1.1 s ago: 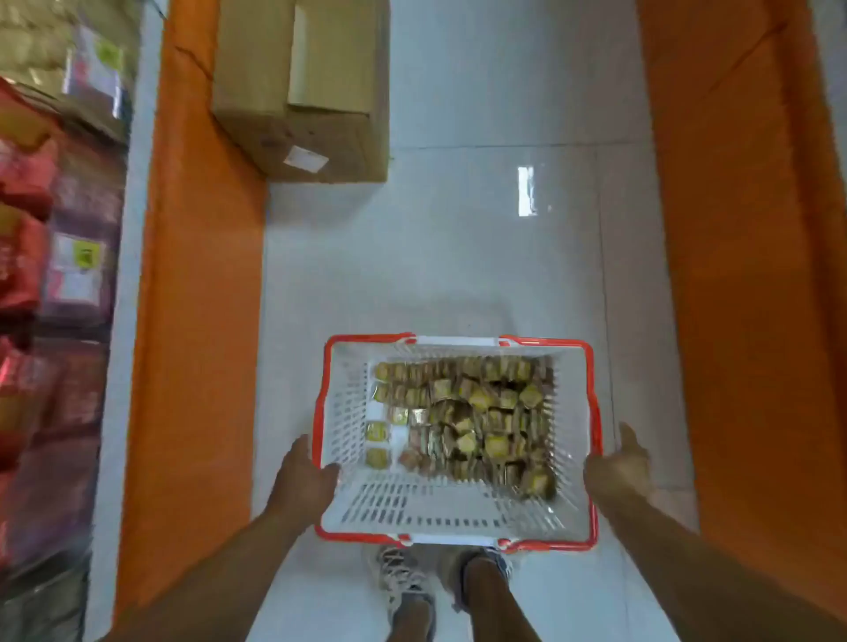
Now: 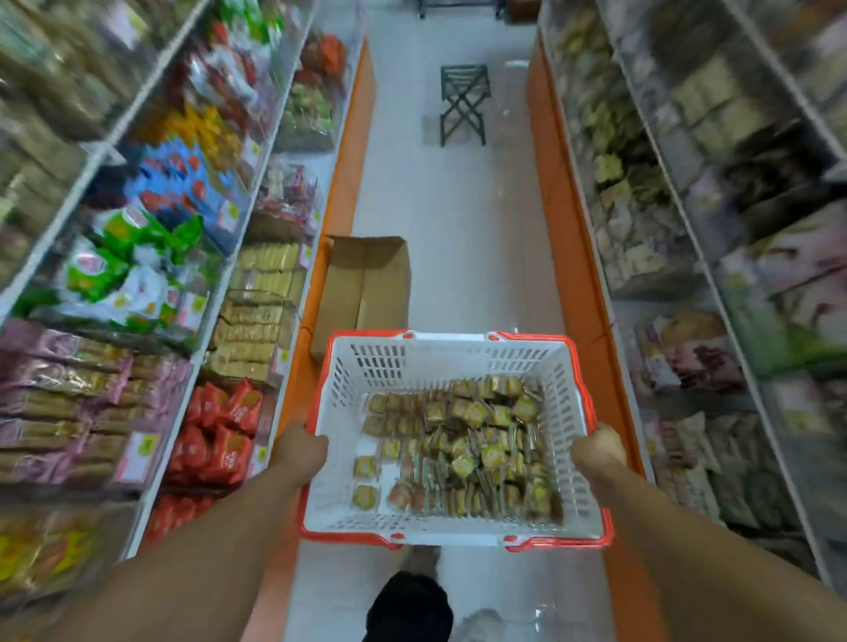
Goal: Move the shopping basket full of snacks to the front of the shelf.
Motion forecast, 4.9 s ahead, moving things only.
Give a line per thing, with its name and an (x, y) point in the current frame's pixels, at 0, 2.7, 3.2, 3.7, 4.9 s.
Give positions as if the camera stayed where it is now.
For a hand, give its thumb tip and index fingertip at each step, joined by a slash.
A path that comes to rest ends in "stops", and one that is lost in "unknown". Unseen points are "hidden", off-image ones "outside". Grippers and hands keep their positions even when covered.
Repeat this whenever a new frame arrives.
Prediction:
white shopping basket with red rim: (455, 439) outside outside (398, 9) (404, 70)
left hand: (321, 441)/(312, 422) (371, 1)/(367, 12) (374, 2)/(374, 13) (399, 51)/(400, 52) (392, 95)/(381, 99)
right hand: (581, 443)/(595, 431) outside outside (404, 3)/outside (396, 58)/(389, 56)

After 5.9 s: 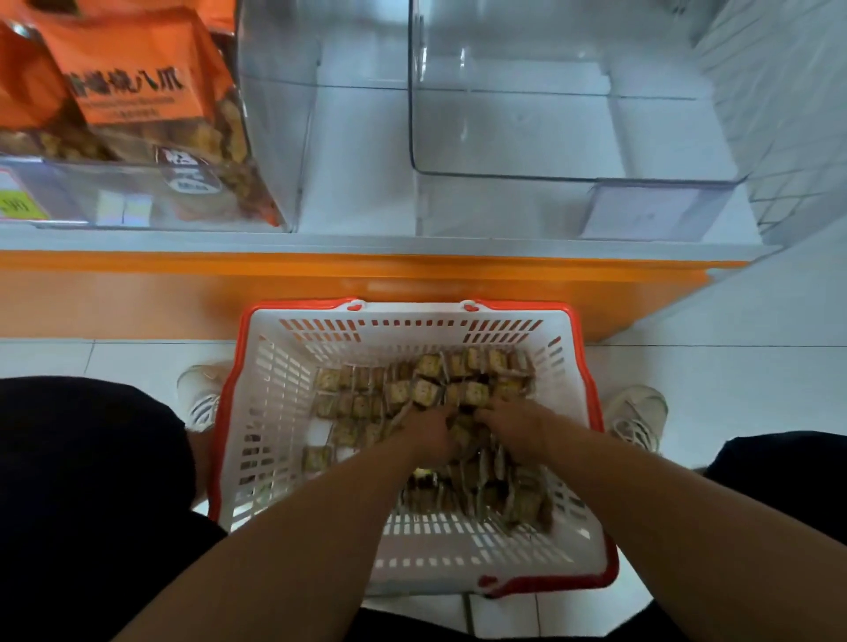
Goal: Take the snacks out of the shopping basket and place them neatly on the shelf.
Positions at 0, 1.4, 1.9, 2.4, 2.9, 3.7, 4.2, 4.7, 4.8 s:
handful of small wrapped snacks: hidden (448, 289) (397, 235) (406, 230) (403, 219) (417, 139) (375, 113) (413, 164) (415, 174)
left hand: (476, 439)/(472, 418) (443, 248)/(475, 254) (396, 204)/(467, 206) (391, 201)/(458, 170) (375, 148)/(453, 168) (389, 99)/(463, 118) (333, 29)/(396, 43) (402, 109)/(461, 142) (409, 123)/(467, 149)
right hand: (486, 429)/(473, 412) (451, 281)/(433, 258) (427, 274)/(383, 163) (397, 263)/(390, 127) (411, 192)/(398, 92) (513, 16)/(494, 24) (446, 79)/(383, 135) (474, 69)/(429, 70) (474, 79)/(430, 74)

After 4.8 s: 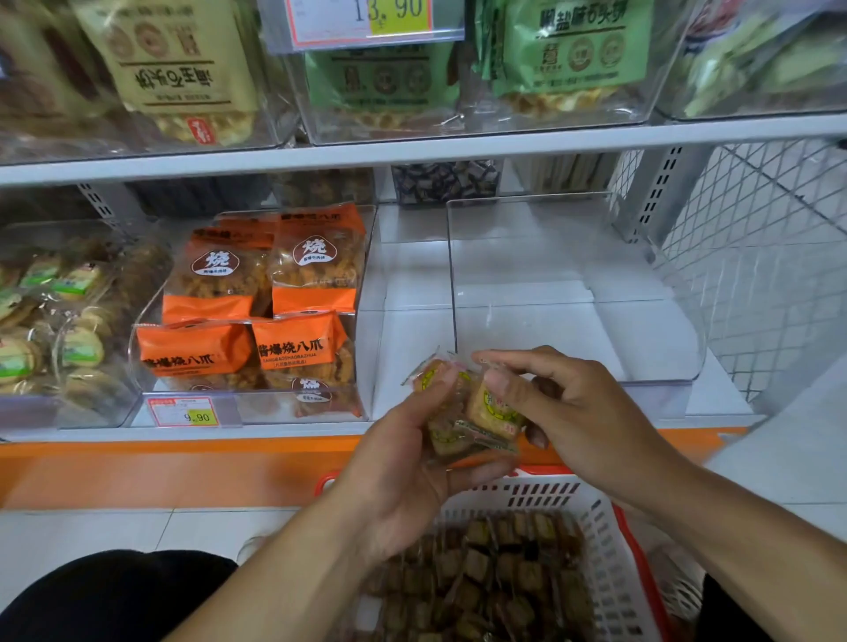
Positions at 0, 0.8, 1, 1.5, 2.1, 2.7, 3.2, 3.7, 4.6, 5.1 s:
handful of small wrapped snacks: (466, 405) (473, 399) (462, 386) (451, 390) (453, 377) (455, 374) (453, 381) (466, 365) (487, 356) (514, 286)
left hand: (460, 375)/(495, 382) (465, 387)/(483, 384) (454, 381)/(474, 373) (423, 357)/(466, 364) (423, 362)/(447, 362) (447, 375)/(457, 363) (410, 355)/(468, 368) (430, 357)/(446, 356) (432, 356)/(453, 343) (488, 313)/(465, 267)
right hand: (495, 371)/(471, 354) (522, 401)/(496, 356) (513, 388)/(509, 376) (482, 414)/(464, 392) (486, 399)/(490, 384) (485, 382)/(460, 368) (469, 398)/(433, 385) (506, 376)/(479, 350) (505, 360)/(465, 344) (505, 306)/(495, 279)

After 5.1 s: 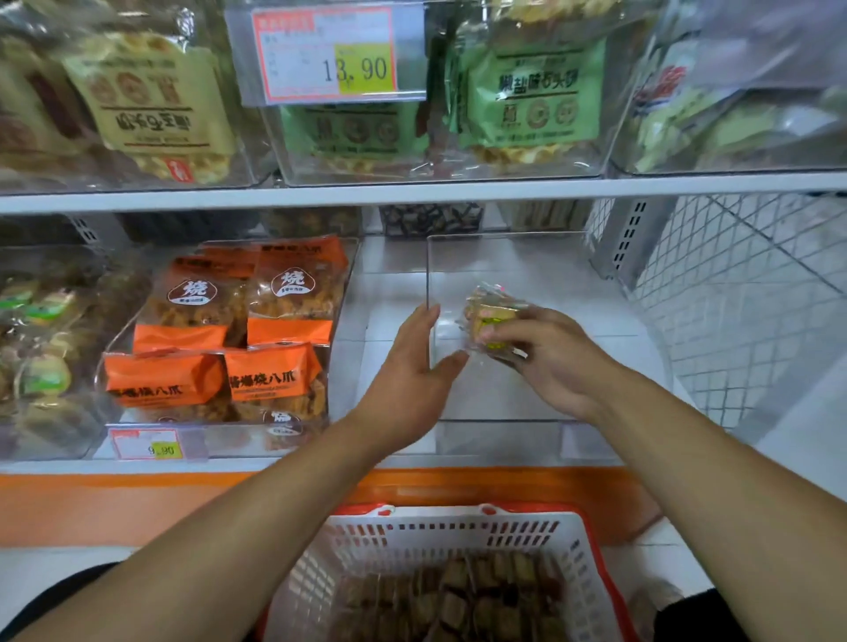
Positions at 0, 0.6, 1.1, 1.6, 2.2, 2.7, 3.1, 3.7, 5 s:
handful of small wrapped snacks: (490, 320) (457, 314) (453, 309) (454, 327) stops
handful of small wrapped snacks: hidden hidden hidden hidden hidden hidden (477, 599) (462, 557) (452, 412)
left hand: (462, 348)/(441, 301) (448, 377)/(436, 300) (458, 382)/(449, 302) (455, 475)/(443, 399) outside/(472, 617) (454, 631)/(458, 564) (467, 620)/(469, 579) (438, 554)/(457, 561) (460, 416)/(455, 396)
right hand: (477, 341)/(470, 314) (467, 283)/(453, 300) (466, 294)/(451, 305) (483, 332)/(459, 339) (497, 602)/(486, 557) (495, 610)/(481, 572) (471, 626)/(473, 592) (469, 566)/(481, 549) (490, 364)/(460, 386)

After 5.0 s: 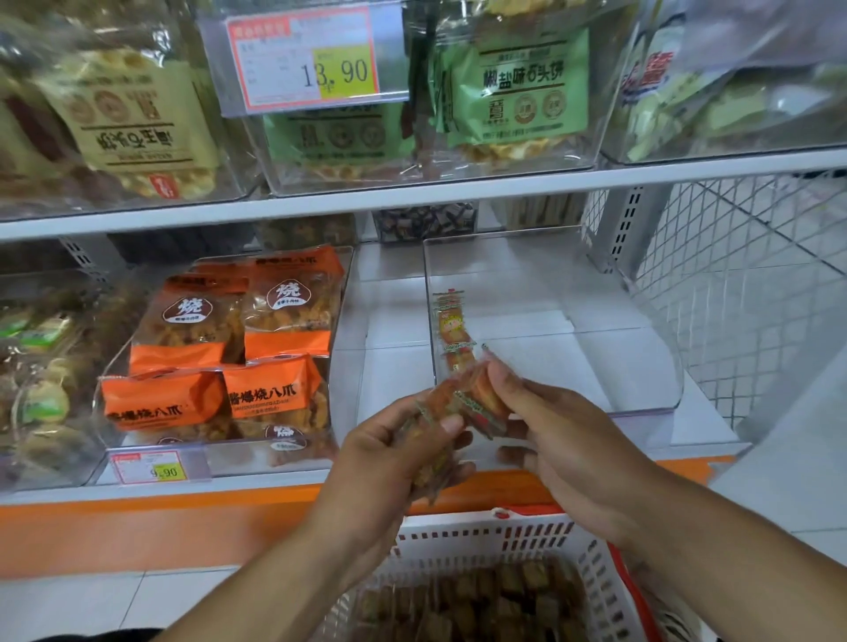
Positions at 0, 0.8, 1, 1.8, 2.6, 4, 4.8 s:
handful of small wrapped snacks: (457, 417) (457, 417) (469, 422) (465, 392) (469, 405) (481, 398) (462, 368)
few small wrapped snacks: hidden hidden hidden hidden hidden (424, 403) (408, 375)
left hand: (465, 422)/(458, 400) (466, 445)/(465, 387) (475, 447)/(485, 401) (448, 416)/(459, 406) (438, 413)/(445, 384) (453, 407)/(442, 339) (428, 391)/(423, 331)
right hand: (492, 366)/(463, 390) (486, 406)/(461, 394) (478, 403)/(455, 398) (483, 371)/(466, 369) (481, 422)/(461, 392) (489, 406)/(472, 405) (478, 392)/(456, 375)

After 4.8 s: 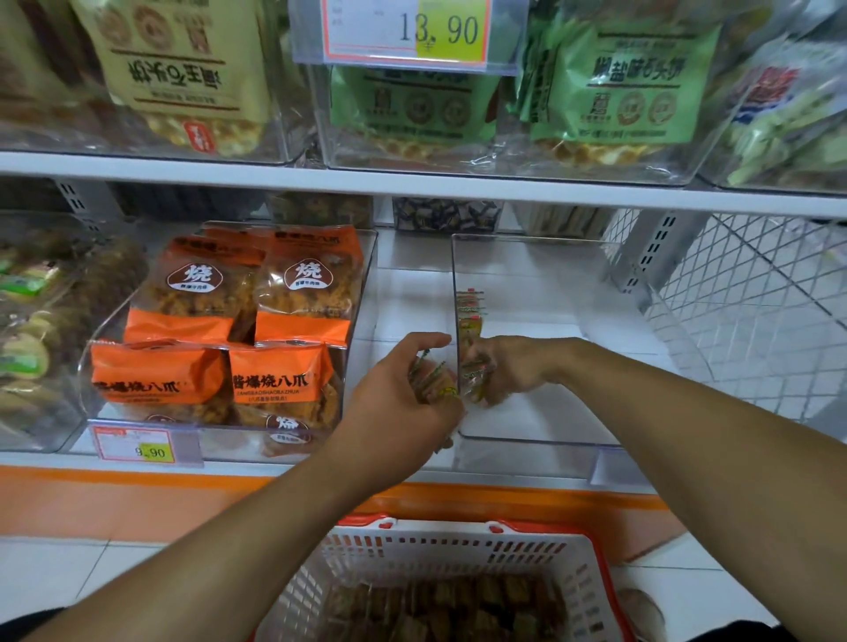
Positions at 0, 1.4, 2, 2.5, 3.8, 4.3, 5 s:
handful of small wrapped snacks: (476, 375) (479, 350) (478, 353) (475, 350) (471, 339) stops
few small wrapped snacks: (433, 381) (449, 394) (450, 395) (448, 397) (459, 379) (474, 375) (469, 397)
left hand: (454, 400)/(455, 336) (473, 417)/(475, 353) (474, 417)/(475, 352) (474, 414)/(471, 353) (444, 411)/(453, 358) (455, 393)/(461, 363) (441, 444)/(463, 390)
right hand: (490, 401)/(470, 382) (468, 332)/(485, 314) (475, 370)/(470, 354) (484, 363)/(491, 321) (471, 419)/(468, 362) (500, 395)/(479, 349) (490, 407)/(481, 358)

